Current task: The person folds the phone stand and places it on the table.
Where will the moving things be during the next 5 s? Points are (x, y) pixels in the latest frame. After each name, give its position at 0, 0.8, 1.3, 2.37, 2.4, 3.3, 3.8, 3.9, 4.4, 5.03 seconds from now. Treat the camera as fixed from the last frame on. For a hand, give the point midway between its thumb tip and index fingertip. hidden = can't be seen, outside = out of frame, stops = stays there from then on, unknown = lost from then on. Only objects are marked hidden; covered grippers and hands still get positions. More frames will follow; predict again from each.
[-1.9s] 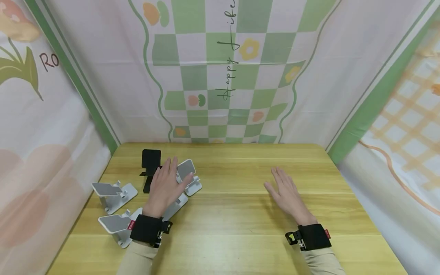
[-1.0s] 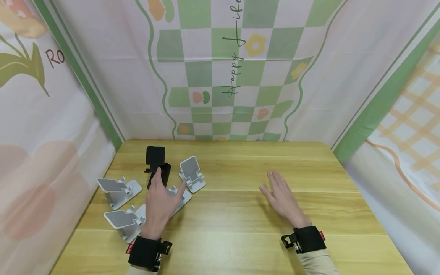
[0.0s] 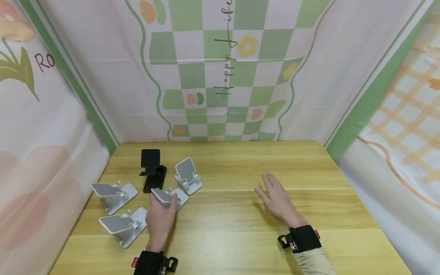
white folding phone stand: (170, 198) (169, 191) (187, 187) (219, 197) (219, 197) (224, 203) (223, 196) stops
left hand: (171, 193) (172, 186) (191, 184) (227, 191) (228, 192) (233, 191) (229, 185) stops

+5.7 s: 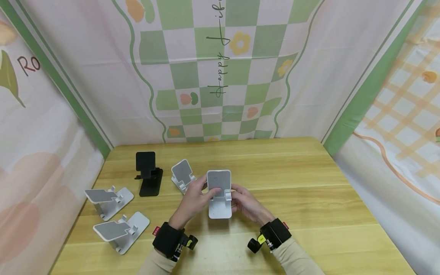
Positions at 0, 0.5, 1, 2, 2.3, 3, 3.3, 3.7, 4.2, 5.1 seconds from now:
left hand: (227, 185) (225, 184) (224, 184) (224, 179) (225, 176) (227, 182) (225, 184) (227, 186) (229, 192) (232, 201)

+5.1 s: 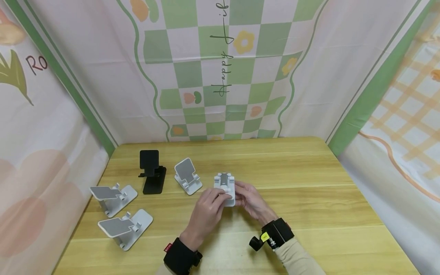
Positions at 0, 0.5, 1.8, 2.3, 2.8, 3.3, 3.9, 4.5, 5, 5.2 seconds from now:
left hand: (235, 200) (234, 203) (220, 181) (224, 185) stops

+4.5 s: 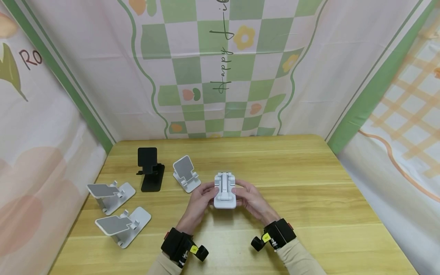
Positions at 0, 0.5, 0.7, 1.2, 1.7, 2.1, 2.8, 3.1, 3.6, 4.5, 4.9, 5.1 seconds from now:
white folding phone stand: (225, 190) (225, 189) (228, 188) (255, 184) (279, 184) (291, 183) stops
left hand: (225, 187) (224, 186) (225, 186) (216, 183) (213, 184) (214, 184) (214, 185) (215, 186) (215, 187) (201, 174) (192, 166) (190, 164)
right hand: (238, 187) (238, 185) (241, 184) (270, 179) (295, 179) (306, 179) (305, 180) (305, 182) (305, 182) (306, 178) stops

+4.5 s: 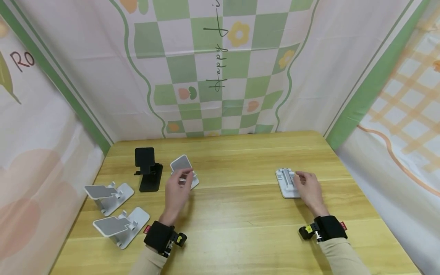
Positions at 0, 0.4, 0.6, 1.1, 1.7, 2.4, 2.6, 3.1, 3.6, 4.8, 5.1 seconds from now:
white folding phone stand: (184, 170) (184, 170) (184, 170) (184, 172) (185, 173) (185, 173) (187, 172) (193, 172) (199, 172) (216, 178) (218, 180)
left hand: (199, 173) (189, 165) (188, 163) (184, 162) (186, 165) (187, 166) (189, 165) (195, 165) (202, 163) (221, 168) (223, 169)
right hand: (304, 175) (305, 173) (303, 173) (298, 170) (295, 169) (294, 169) (292, 169) (277, 171) (264, 170) (238, 172) (234, 174)

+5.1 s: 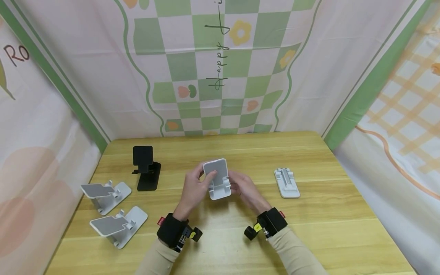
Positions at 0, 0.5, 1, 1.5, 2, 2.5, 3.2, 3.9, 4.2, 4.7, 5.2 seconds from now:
right hand: (233, 173) (232, 177) (230, 180) (231, 180) (231, 180) (230, 181) (228, 182) (227, 183) (227, 184) (227, 182) (232, 180)

